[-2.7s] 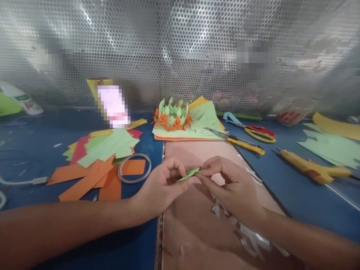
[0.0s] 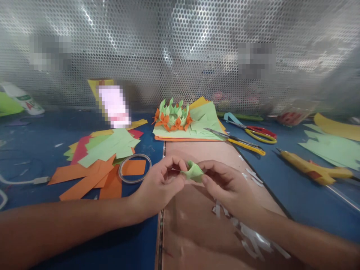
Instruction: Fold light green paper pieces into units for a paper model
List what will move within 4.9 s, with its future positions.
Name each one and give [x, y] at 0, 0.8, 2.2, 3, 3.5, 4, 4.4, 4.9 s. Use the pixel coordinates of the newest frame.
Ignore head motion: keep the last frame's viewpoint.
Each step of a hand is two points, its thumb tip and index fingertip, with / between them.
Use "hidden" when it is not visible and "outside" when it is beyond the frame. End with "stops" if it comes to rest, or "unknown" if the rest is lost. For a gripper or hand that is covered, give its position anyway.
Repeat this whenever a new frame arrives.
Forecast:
folded light green paper piece: [193, 172] [198, 179] [192, 174] [193, 173] [194, 173] [193, 179] stops
left hand: [186, 176]/[185, 173] [195, 188]/[192, 183] [195, 185]/[195, 178] [192, 175]/[193, 171] [191, 172]/[192, 172] [194, 179]/[191, 180] [191, 172]/[186, 177] [191, 173]/[195, 174]
right hand: [200, 177]/[195, 172] [200, 186]/[201, 182] [195, 177]/[202, 183] [192, 177]/[201, 180] [192, 178]/[202, 181] [190, 188]/[204, 189] [192, 179]/[204, 188] [192, 180]/[204, 186]

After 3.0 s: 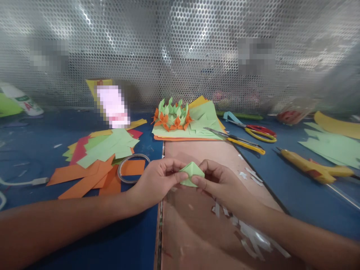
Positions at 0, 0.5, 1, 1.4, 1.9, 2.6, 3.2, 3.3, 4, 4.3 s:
folded light green paper piece: [192, 173] [193, 173] [192, 179] [189, 177] [189, 178] [187, 189] [187, 187] [189, 182] [191, 172] [190, 167]
left hand: [191, 175]/[192, 171] [190, 172]/[191, 172] [193, 179]/[190, 179] [190, 172]/[185, 176] [190, 172]/[194, 174] [191, 177]/[186, 183] [192, 173]/[190, 178] [195, 179]/[193, 177] [190, 169]/[187, 164] [189, 169]/[181, 167]
right hand: [191, 177]/[200, 180] [191, 178]/[201, 180] [189, 188]/[203, 189] [191, 179]/[203, 187] [191, 180]/[203, 185] [189, 188]/[201, 191] [191, 180]/[204, 190] [192, 178]/[204, 188] [202, 166]/[203, 182] [201, 173]/[204, 170]

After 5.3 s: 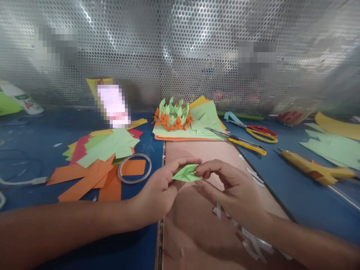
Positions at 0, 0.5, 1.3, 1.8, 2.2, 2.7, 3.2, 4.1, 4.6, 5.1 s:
folded light green paper piece: [187, 174] [189, 173] [189, 178] [191, 184] [191, 183] [192, 171] [188, 172] [193, 181] [189, 176] [187, 174]
left hand: [188, 179]/[199, 161] [191, 180]/[202, 162] [197, 183]/[204, 167] [195, 175]/[199, 160] [196, 177]/[202, 162] [192, 179]/[191, 157] [199, 181]/[191, 172] [195, 180]/[190, 173] [193, 176]/[192, 180] [190, 168]/[190, 179]
right hand: [200, 178]/[198, 174] [199, 176]/[204, 184] [196, 175]/[205, 189] [194, 176]/[205, 187] [196, 175]/[201, 178] [200, 167]/[207, 175] [195, 174]/[203, 181] [194, 173]/[202, 181] [198, 177]/[193, 178] [201, 187]/[189, 177]

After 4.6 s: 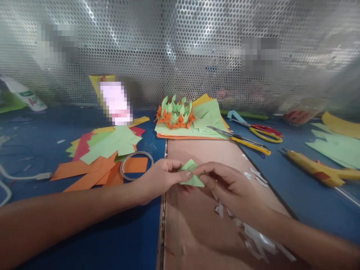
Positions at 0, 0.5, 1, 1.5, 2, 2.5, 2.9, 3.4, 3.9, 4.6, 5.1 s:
folded light green paper piece: [192, 175] [190, 172] [190, 174] [189, 172] [192, 175] [191, 177] [192, 175] [191, 180] [191, 176] [196, 183] [196, 182]
left hand: [196, 174]/[195, 179] [193, 167]/[193, 177] [196, 171]/[195, 181] [196, 180]/[195, 181] [198, 182]/[197, 183] [199, 188]/[193, 186] [195, 182]/[192, 181] [196, 188]/[200, 181] [196, 182]/[197, 186] [198, 182]/[201, 194] [200, 181]/[204, 191]
right hand: [201, 176]/[196, 177] [204, 186]/[192, 175] [201, 187]/[194, 183] [197, 179]/[197, 183] [197, 179]/[204, 182] [197, 180]/[206, 180] [198, 176]/[209, 176] [200, 180]/[191, 170] [200, 177]/[190, 164] [205, 176]/[198, 180] [209, 179]/[196, 183]

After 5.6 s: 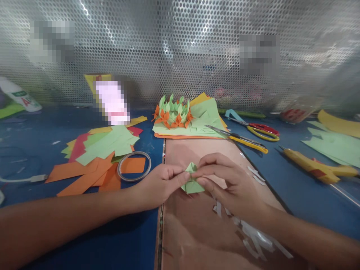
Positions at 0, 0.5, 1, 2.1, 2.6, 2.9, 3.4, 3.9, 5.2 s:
folded light green paper piece: [192, 180] [194, 182] [192, 177] [186, 170] [188, 172] [189, 173] [194, 174] [190, 174] [189, 177]
left hand: [194, 176]/[198, 190] [194, 180]/[193, 194] [194, 179]/[191, 185] [194, 172]/[191, 174] [195, 170]/[193, 175] [195, 172]/[192, 182] [196, 179]/[196, 184] [196, 178]/[191, 181] [195, 176]/[190, 184]
right hand: [201, 176]/[196, 177] [197, 173]/[199, 177] [197, 176]/[196, 171] [197, 180]/[192, 177] [198, 179]/[194, 179] [199, 179]/[199, 181] [201, 176]/[208, 174] [199, 176]/[191, 173] [196, 179]/[204, 176]

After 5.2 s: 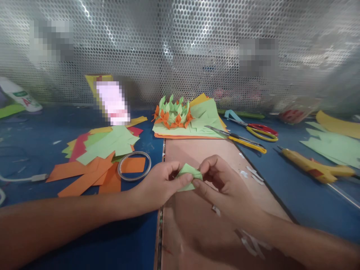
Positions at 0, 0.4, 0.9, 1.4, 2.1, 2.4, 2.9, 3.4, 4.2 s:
folded light green paper piece: [189, 176] [193, 168] [196, 170] [195, 167] [187, 166] [188, 167] [190, 169] [189, 171] [187, 178]
left hand: [195, 175]/[190, 183] [195, 175]/[192, 176] [193, 181]/[193, 177] [195, 175]/[191, 168] [185, 161]/[183, 158] [189, 171]/[191, 165] [192, 177]/[197, 167] [195, 181]/[197, 172] [195, 180]/[193, 167]
right hand: [196, 179]/[203, 175] [198, 170]/[204, 166] [197, 177]/[203, 169] [198, 180]/[194, 172] [202, 173]/[190, 173] [197, 175]/[191, 174] [197, 175]/[200, 178] [197, 176]/[202, 181] [194, 179]/[206, 176]

